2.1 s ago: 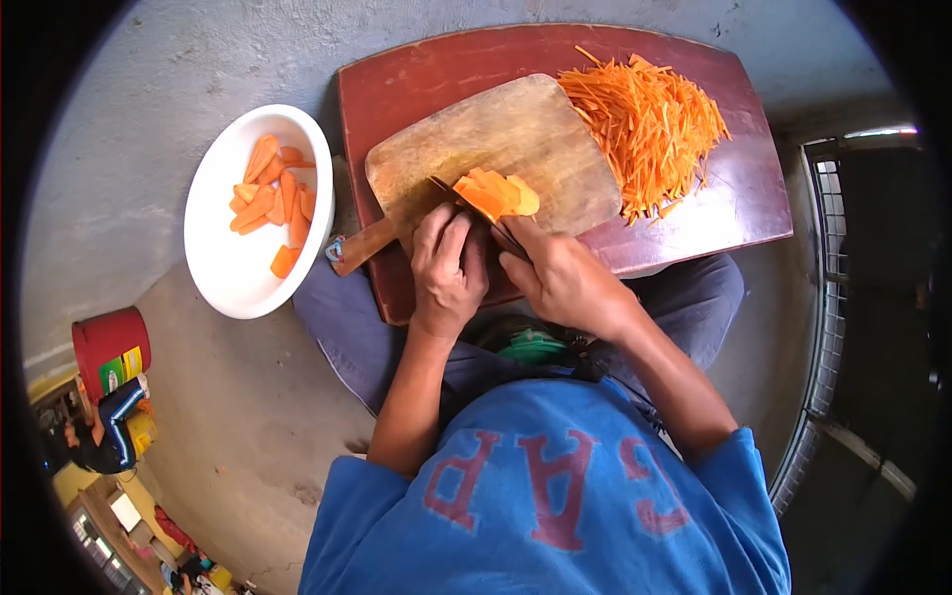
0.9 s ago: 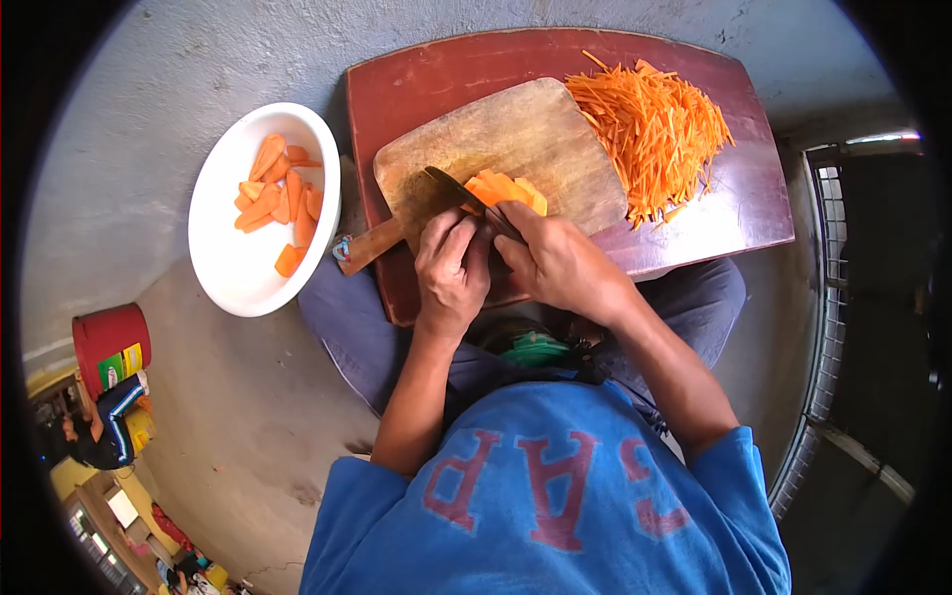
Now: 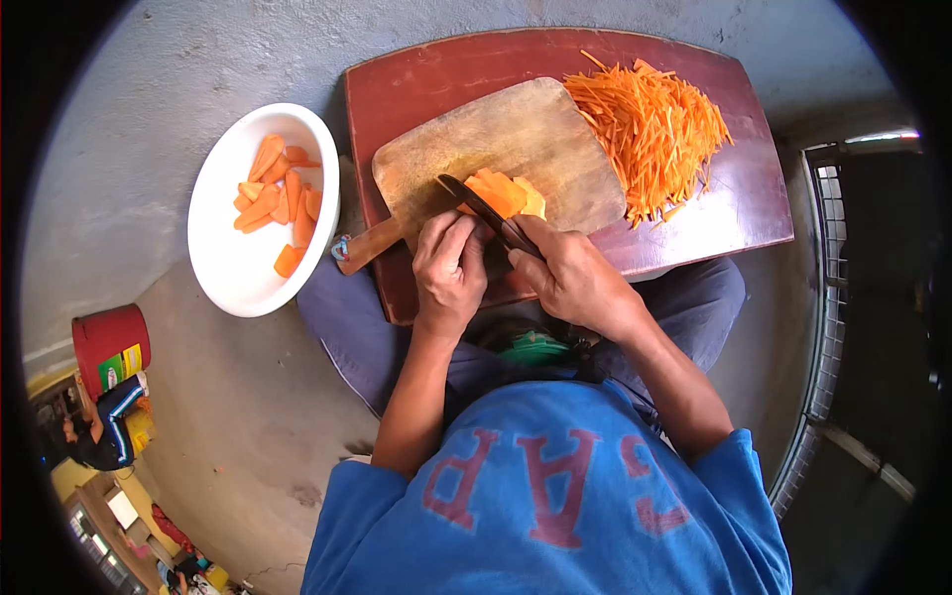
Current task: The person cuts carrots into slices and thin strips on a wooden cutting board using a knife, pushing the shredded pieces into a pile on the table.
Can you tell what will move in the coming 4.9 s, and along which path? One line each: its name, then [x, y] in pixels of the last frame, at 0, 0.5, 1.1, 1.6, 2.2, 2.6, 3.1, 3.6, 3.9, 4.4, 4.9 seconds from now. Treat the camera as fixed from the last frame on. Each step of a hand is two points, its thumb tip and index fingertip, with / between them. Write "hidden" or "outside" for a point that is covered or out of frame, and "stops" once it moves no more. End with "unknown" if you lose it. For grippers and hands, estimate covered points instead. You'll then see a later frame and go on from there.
dark-bladed kitchen knife: [488, 214] [500, 229] [491, 215] [501, 236] [501, 225] [497, 228] [500, 231] [498, 243] [498, 243] [501, 239] [501, 248]
left hand: [472, 228]/[474, 215] [469, 229]/[473, 216] [467, 230]/[471, 219] [466, 231]/[471, 220] [473, 231]/[475, 220] [479, 238]/[473, 221] [477, 243]/[469, 221] [471, 246]/[464, 229] stops
right hand: [511, 260]/[518, 239] [540, 291]/[542, 266] [523, 266]/[527, 244] [535, 296]/[536, 266] [536, 272]/[539, 254] [535, 276]/[532, 257] [539, 283]/[539, 266] [534, 297]/[526, 258] [534, 300]/[534, 271] [539, 296]/[538, 267] [532, 306]/[525, 256]

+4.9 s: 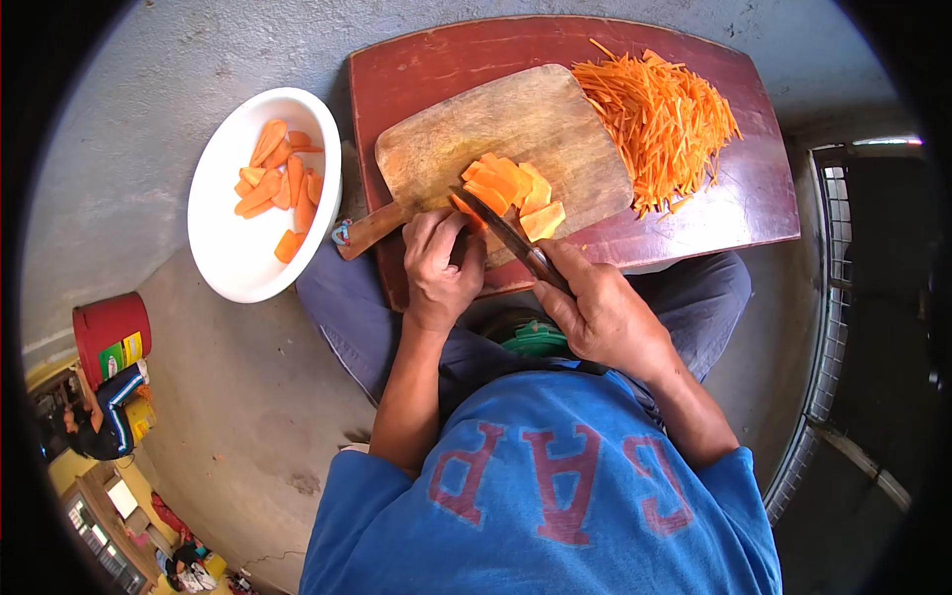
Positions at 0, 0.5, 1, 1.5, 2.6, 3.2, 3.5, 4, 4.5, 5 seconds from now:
dark-bladed kitchen knife: [506, 234] [495, 230] [501, 209] [500, 216] [494, 216] [480, 185] [562, 189] [624, 253] [599, 287] [606, 243]
pile of carrot slices: [512, 187] [512, 187] [512, 187] [512, 187] [512, 187] [500, 191] [495, 193] [509, 189] [496, 173] [464, 148]
small stack of carrot slices: hidden hidden hidden hidden hidden hidden hidden hidden [526, 222] [501, 233]
left hand: [475, 232]/[470, 216] [474, 225]/[471, 214] [477, 223]/[471, 213] [475, 225]/[470, 213] [472, 225]/[470, 218] [470, 225]/[467, 218] [493, 235]/[472, 203] [505, 215]/[497, 161] [484, 184]/[480, 138] [514, 250]/[502, 191]
right hand: [537, 294]/[530, 242] [525, 283]/[527, 248] [545, 257]/[541, 237] [544, 265]/[537, 242] [533, 260]/[532, 246] [509, 212]/[512, 219] [595, 206]/[579, 213] [643, 288]/[627, 266] [616, 315]/[599, 299] [617, 286]/[613, 275]

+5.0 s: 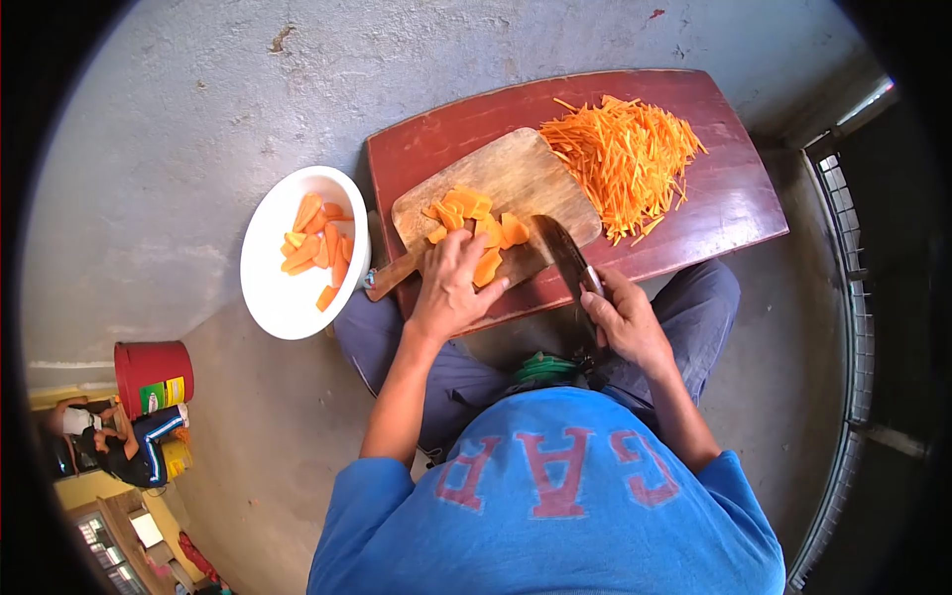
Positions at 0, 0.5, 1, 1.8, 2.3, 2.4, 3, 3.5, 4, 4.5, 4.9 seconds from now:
dark-bladed kitchen knife: [570, 263] [524, 248] [539, 242] [568, 247] [567, 247] [566, 246] [578, 282] [555, 260] [533, 249] [539, 233] [529, 244]
small stack of carrot slices: [510, 231] [489, 231] [494, 233] [535, 223] [533, 227] [532, 225] [517, 228] [504, 231] [503, 235] [507, 212] [500, 220]
left hand: [502, 283]/[485, 236] [497, 263]/[485, 234] [508, 258]/[487, 221] [539, 264]/[541, 258] [534, 264]/[535, 253] [534, 262]/[533, 253] [533, 248]/[536, 248] [504, 246]/[502, 234] [506, 253]/[498, 230] [516, 238]/[517, 219] [503, 256]/[505, 227]
right hand: [583, 297]/[582, 290] [538, 283]/[544, 271] [560, 278]/[561, 263] [583, 288]/[581, 265] [582, 287]/[578, 267] [583, 290]/[578, 270] [602, 287]/[589, 290] [572, 277]/[567, 283] [550, 284]/[551, 266] [555, 268]/[557, 249] [550, 279]/[552, 263]

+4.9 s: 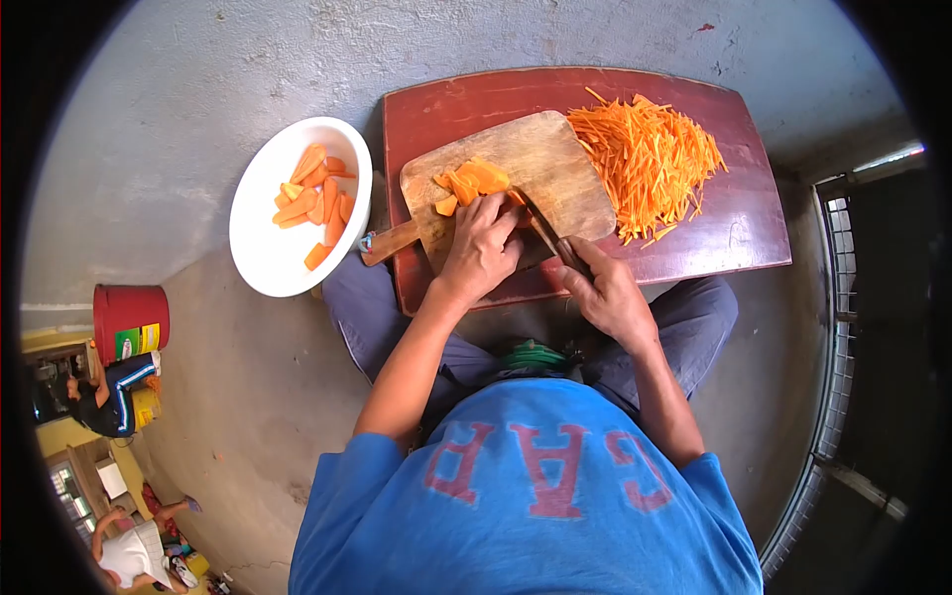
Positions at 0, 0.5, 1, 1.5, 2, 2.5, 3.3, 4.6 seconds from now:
dark-bladed kitchen knife: [546, 231] [556, 229] [546, 227] [554, 221] [552, 222] [535, 211] [544, 212] [542, 222]
right hand: [563, 270]/[566, 254] [573, 273]/[573, 260] [562, 270]/[564, 258] [567, 263]/[569, 253] [565, 270]/[571, 252] [547, 259]/[556, 241] [556, 257]/[563, 238] [555, 269]/[562, 256]

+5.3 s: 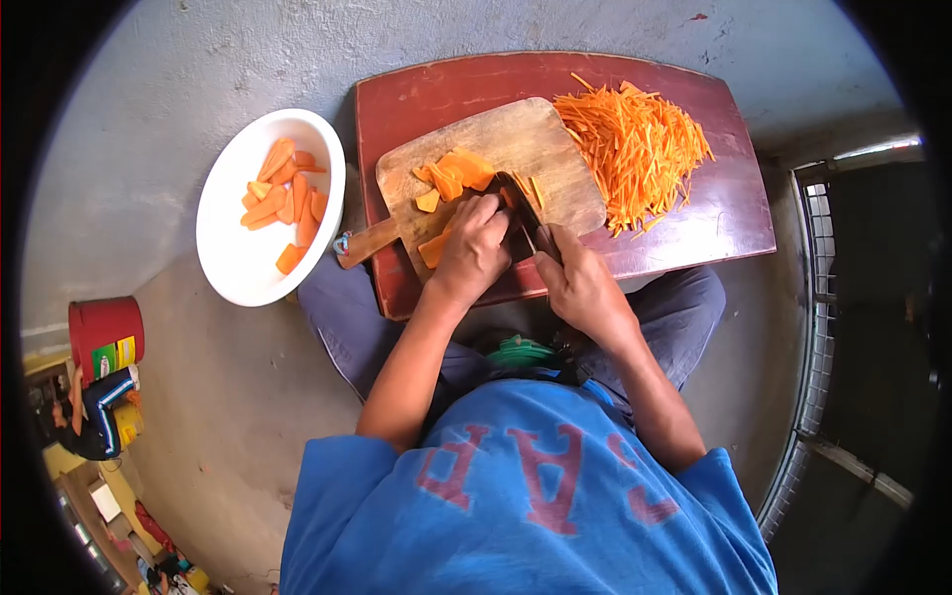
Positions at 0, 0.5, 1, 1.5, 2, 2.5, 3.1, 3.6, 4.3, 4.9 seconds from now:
dark-bladed kitchen knife: [525, 214] [530, 217] [532, 218] [531, 227] [529, 231] [527, 229] [527, 233] [525, 230] [595, 196] [526, 247]
small stack of carrot slices: [507, 204] [506, 202] [509, 203] [513, 209] [529, 195] [529, 195] [529, 195] [529, 195] hidden hidden
small stack of carrot slices: [433, 250] [433, 250] [433, 250] [433, 250] [433, 250] [433, 250] [433, 250] [433, 250] [472, 233] [471, 227]
left hand: [498, 234]/[510, 218] [496, 234]/[508, 208] [497, 233]/[509, 211] [494, 232]/[505, 219] [491, 228]/[503, 218] [491, 230]/[506, 217] [491, 229]/[503, 222] [488, 229]/[499, 222] [464, 211]/[463, 202] [463, 248]/[452, 215]
right hand: [539, 255]/[543, 240] [546, 257]/[549, 244] [547, 261]/[556, 253] [547, 272]/[556, 263] [544, 270]/[553, 263] [545, 271]/[554, 263] [546, 274]/[553, 265] [544, 269]/[549, 261] [615, 211]/[610, 223] [552, 295]/[554, 272]

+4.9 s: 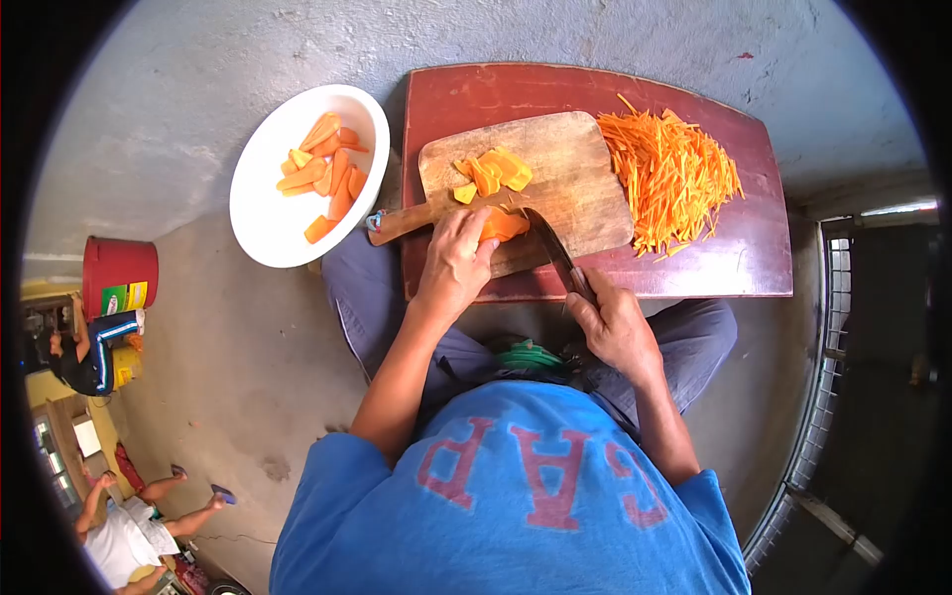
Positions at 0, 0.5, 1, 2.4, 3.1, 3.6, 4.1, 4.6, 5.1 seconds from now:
dark-bladed kitchen knife: [553, 250] [541, 264] [541, 253] [569, 244] [562, 227] [559, 235] [551, 226] stops
small stack of carrot slices: [503, 225] [485, 230] [487, 231] [543, 215] [537, 212] [542, 216] [535, 210] stops
left hand: [492, 243]/[487, 209] [485, 229]/[468, 195] [488, 251]/[482, 212] [537, 234]/[549, 212] [533, 224]/[543, 206] [527, 232]/[539, 217] [524, 230]/[536, 220] [528, 224]/[538, 216] [521, 233]/[533, 223]
right hand: [571, 299]/[577, 278] [566, 313]/[571, 298] [559, 303]/[564, 275] [573, 290]/[582, 275] [572, 268]/[579, 263] [564, 275]/[572, 272] [561, 268]/[568, 265] [562, 276]/[572, 273] [556, 271]/[565, 265]

